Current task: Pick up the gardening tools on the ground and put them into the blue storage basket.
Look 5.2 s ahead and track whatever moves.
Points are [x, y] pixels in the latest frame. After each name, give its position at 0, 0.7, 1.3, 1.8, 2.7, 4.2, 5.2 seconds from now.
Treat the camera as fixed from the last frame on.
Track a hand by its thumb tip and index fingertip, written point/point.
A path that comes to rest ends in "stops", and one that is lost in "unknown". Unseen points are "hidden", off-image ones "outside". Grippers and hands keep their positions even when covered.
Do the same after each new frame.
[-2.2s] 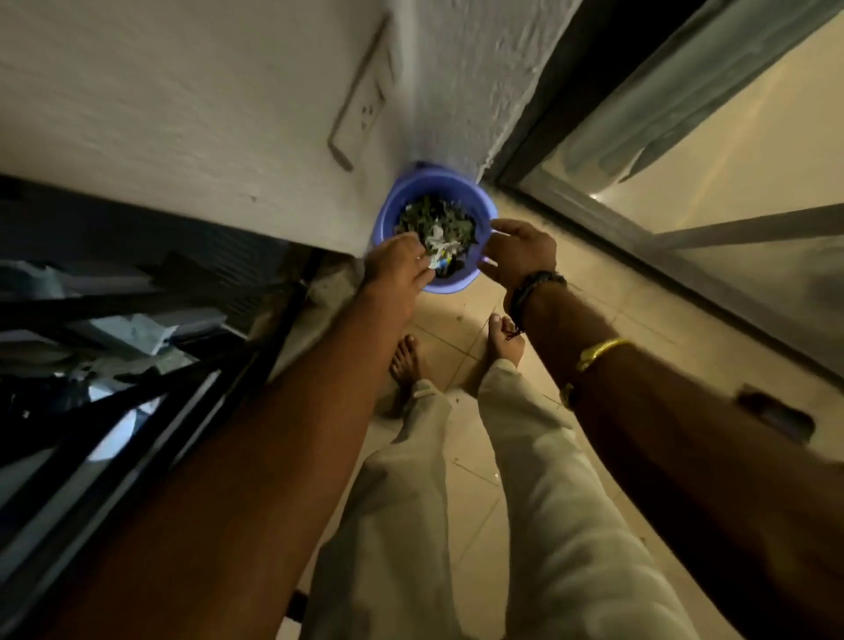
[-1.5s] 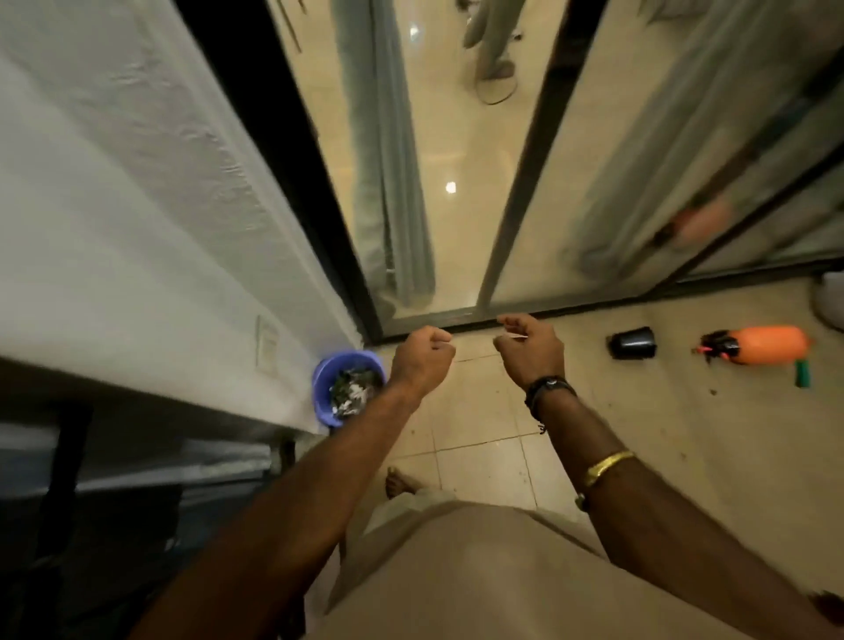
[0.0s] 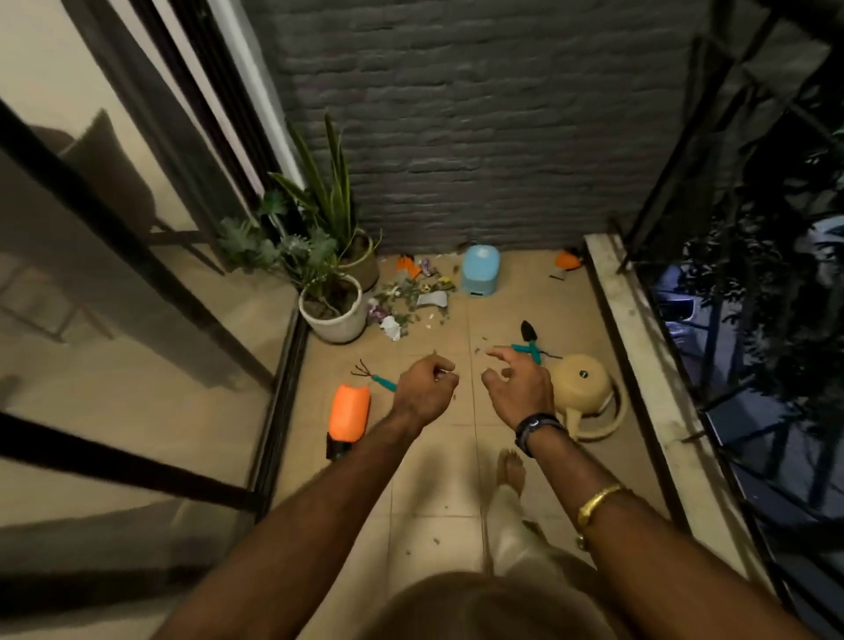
crumpled white tissue: [433, 300] [433, 300] [433, 300] [429, 299] [422, 314] [409, 328] [440, 298]
left hand: [454, 375]/[453, 370] [455, 214]/[456, 214] [431, 234]/[433, 236] [432, 295]/[435, 296] [423, 310]/[421, 306] [413, 322]/[409, 320] [441, 292]/[442, 290]
right hand: [484, 373]/[485, 352] [471, 209]/[468, 204] [443, 234]/[442, 231] [433, 293]/[434, 290] [443, 305]/[441, 296] [431, 324]/[429, 327] [439, 289]/[438, 283]

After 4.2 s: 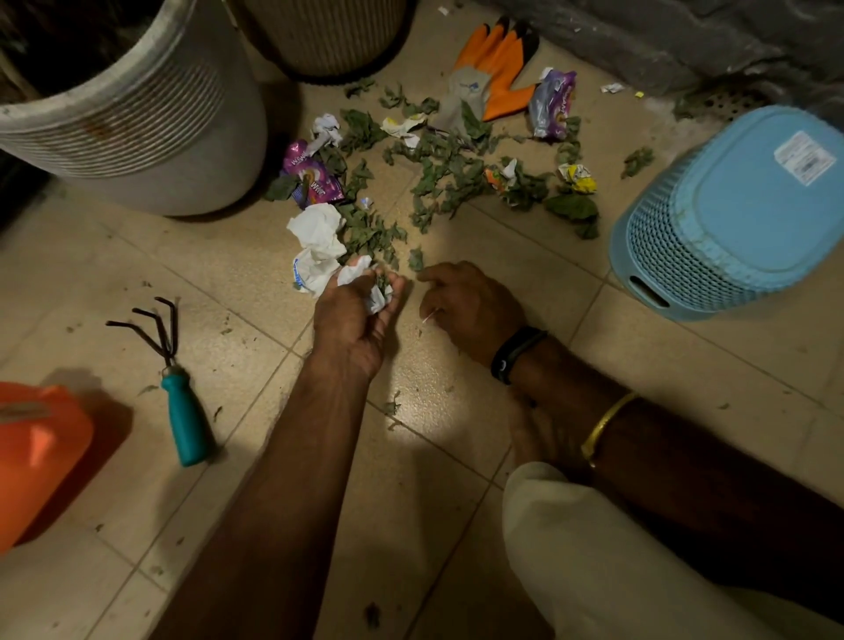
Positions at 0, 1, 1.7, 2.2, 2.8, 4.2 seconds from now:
crumpled white tissue: [365, 281] [526, 236] [497, 193] [495, 218] [470, 229] outside
yellow wrapper with green leaves: [575, 178] [575, 178] [571, 204] [568, 224] [498, 224] outside
orange and white wrapper with leaves: [502, 177] [502, 177] [502, 177] [502, 177] [517, 212] outside
left hand: [378, 277]/[373, 259] [538, 225]/[547, 215] [511, 185]/[513, 166] [507, 211]/[509, 196] [490, 213]/[485, 200] outside
right hand: [439, 309]/[427, 312] [537, 212]/[548, 186] [538, 197]/[547, 170] [560, 232]/[559, 209] [519, 212]/[525, 188] [734, 2]/outside

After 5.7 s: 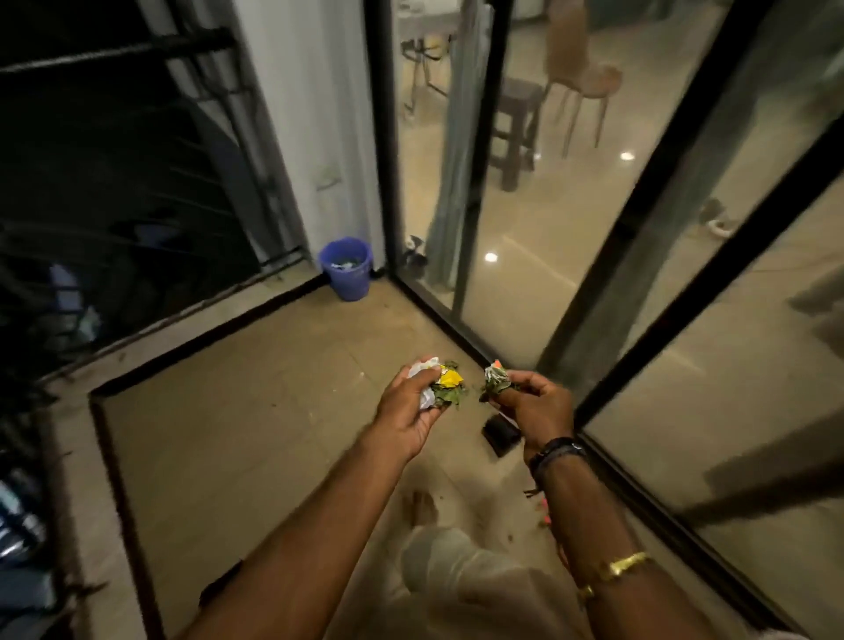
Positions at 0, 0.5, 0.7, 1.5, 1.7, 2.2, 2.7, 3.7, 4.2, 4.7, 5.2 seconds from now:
crumpled white tissue: [425, 380] [303, 247] [289, 223] [305, 193] [314, 213] [330, 229] hidden hidden hidden hidden hidden
yellow wrapper with green leaves: [450, 380] [322, 242] [306, 218] [316, 192] [323, 212] hidden hidden hidden hidden hidden hidden
orange and white wrapper with leaves: [496, 377] [341, 208] [319, 176] [328, 159] [335, 181] [334, 208] hidden hidden hidden hidden hidden
left hand: [442, 372]/[438, 358] [314, 237]/[311, 229] [297, 212]/[295, 207] [310, 188]/[311, 190] [318, 208]/[319, 211] [327, 219]/[326, 226] [319, 162]/[324, 164] [400, 262]/[408, 269] [508, 397]/[515, 410] outside outside
right hand: [490, 391]/[495, 379] [354, 245]/[354, 235] [337, 214]/[335, 203] [338, 195]/[339, 194] [343, 215]/[344, 212] [345, 234]/[345, 231] [337, 164]/[338, 157] [396, 284]/[410, 287] [489, 420]/[506, 434] outside outside

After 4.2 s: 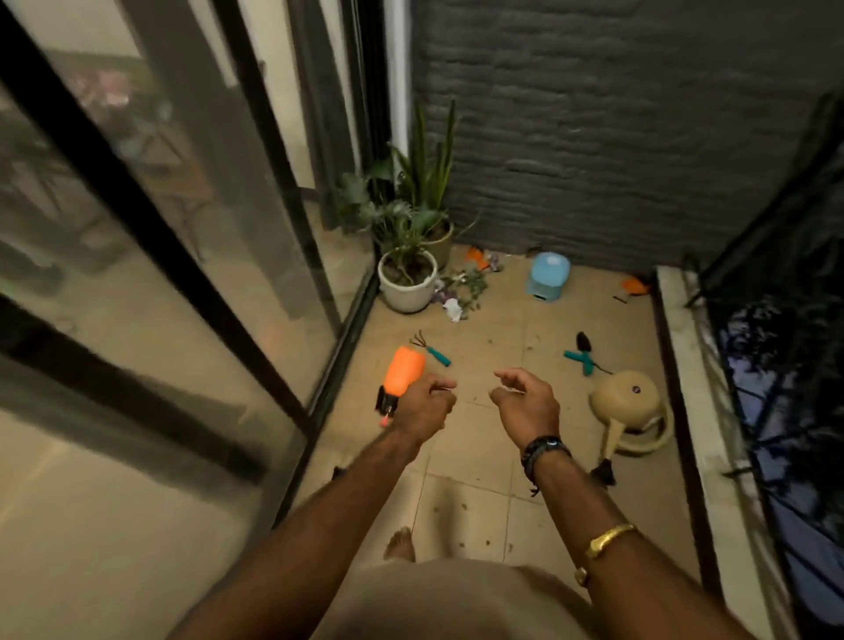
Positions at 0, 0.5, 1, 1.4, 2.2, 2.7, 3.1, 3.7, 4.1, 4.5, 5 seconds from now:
purple and silver wrapper: [496, 263] [496, 263] [496, 263] [496, 263] [496, 263] [499, 268] [495, 253] [497, 259] [490, 261] [485, 268] [477, 269]
left hand: [449, 396]/[454, 386] [535, 275]/[540, 273] [554, 191]/[557, 189] [531, 170]/[533, 168] [499, 244]/[497, 246] [499, 262]/[495, 266] [501, 253]/[499, 254] [503, 260]/[501, 258] [496, 262]/[495, 260] [492, 268]/[489, 267] [487, 268]/[485, 265]
right hand: [494, 392]/[495, 373] [558, 274]/[561, 258] [575, 184]/[575, 172] [544, 165]/[541, 157] [507, 253]/[504, 253] [501, 268]/[502, 268] [506, 255]/[504, 250] [525, 258]/[523, 258] [509, 256]/[504, 258] [494, 256]/[488, 254] [485, 267]/[484, 265]

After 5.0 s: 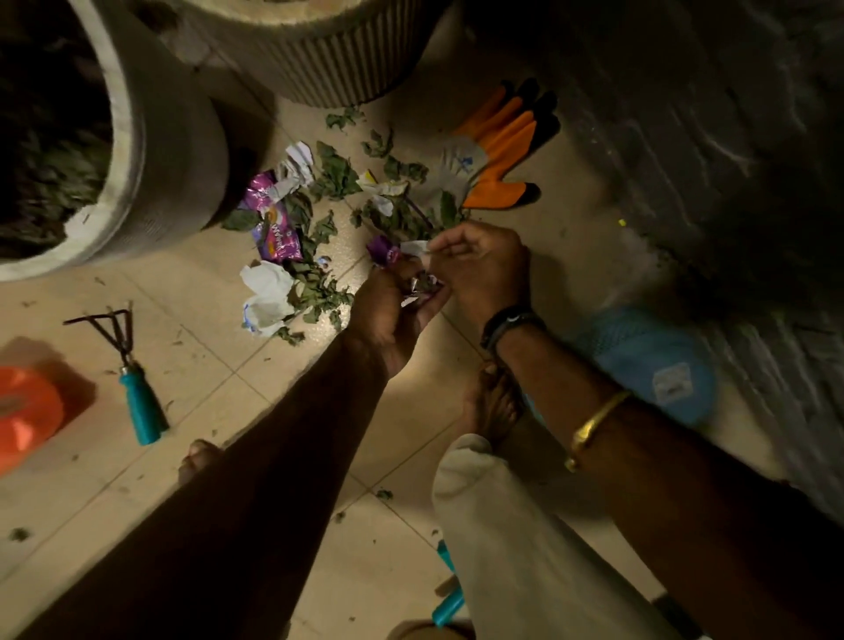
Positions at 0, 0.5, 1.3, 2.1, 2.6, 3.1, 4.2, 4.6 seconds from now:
purple and silver wrapper: [394, 252] [367, 268] [342, 292] [299, 292] [298, 308] [262, 326] hidden hidden
bunch of green leaves with white and yellow paper: [398, 211] [398, 211] [398, 211] [377, 216] [360, 284] [377, 311] hidden hidden
left hand: [429, 274]/[435, 259] [388, 279]/[390, 266] [375, 311]/[374, 289] [333, 303]/[331, 285] [325, 321]/[323, 301] [299, 343]/[300, 319] unknown
right hand: [430, 263]/[430, 253] [456, 225]/[462, 215] [375, 325]/[392, 276] [377, 224]/[376, 168] [364, 316]/[352, 283] [386, 321]/[372, 307] unknown

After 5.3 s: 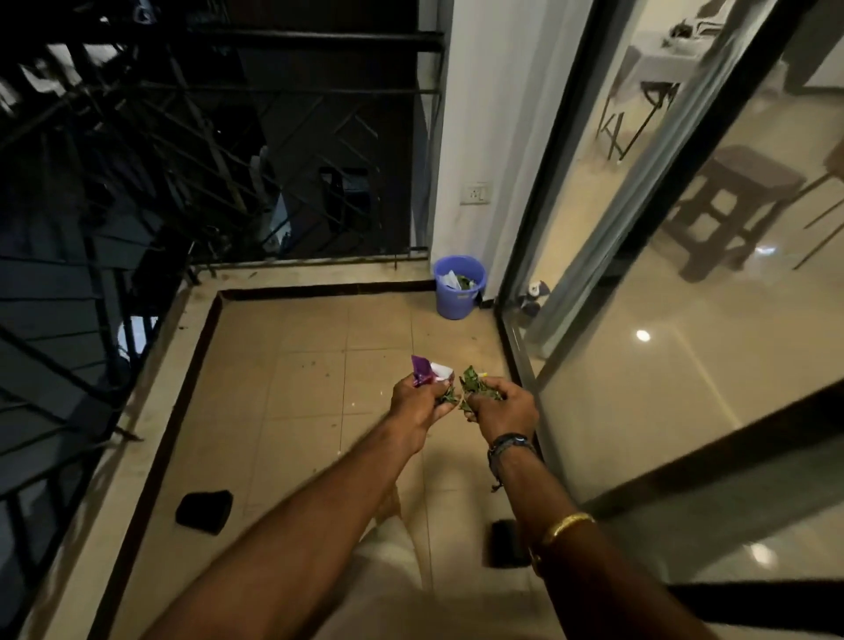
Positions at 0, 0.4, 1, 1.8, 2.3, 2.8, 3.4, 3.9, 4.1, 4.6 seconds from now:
purple and silver wrapper: [427, 371] [426, 259] [449, 202] [456, 263] [460, 257] [460, 257] hidden hidden hidden hidden
bunch of green leaves with white and yellow paper: [476, 387] [462, 264] [474, 218] [470, 270] [466, 276] [466, 276] hidden hidden hidden hidden
left hand: [449, 390]/[448, 375] [441, 261]/[439, 256] [463, 192]/[459, 195] [468, 251]/[461, 258] [474, 224]/[476, 228] [452, 234]/[457, 236] [447, 323]/[447, 329] [371, 533]/[371, 544] outside outside
right hand: [466, 402]/[474, 384] [452, 261]/[455, 255] [468, 200]/[476, 200] [472, 251]/[477, 256] [481, 238]/[489, 237] [444, 249]/[456, 248] [414, 336]/[422, 350] [320, 532]/[322, 565] outside outside

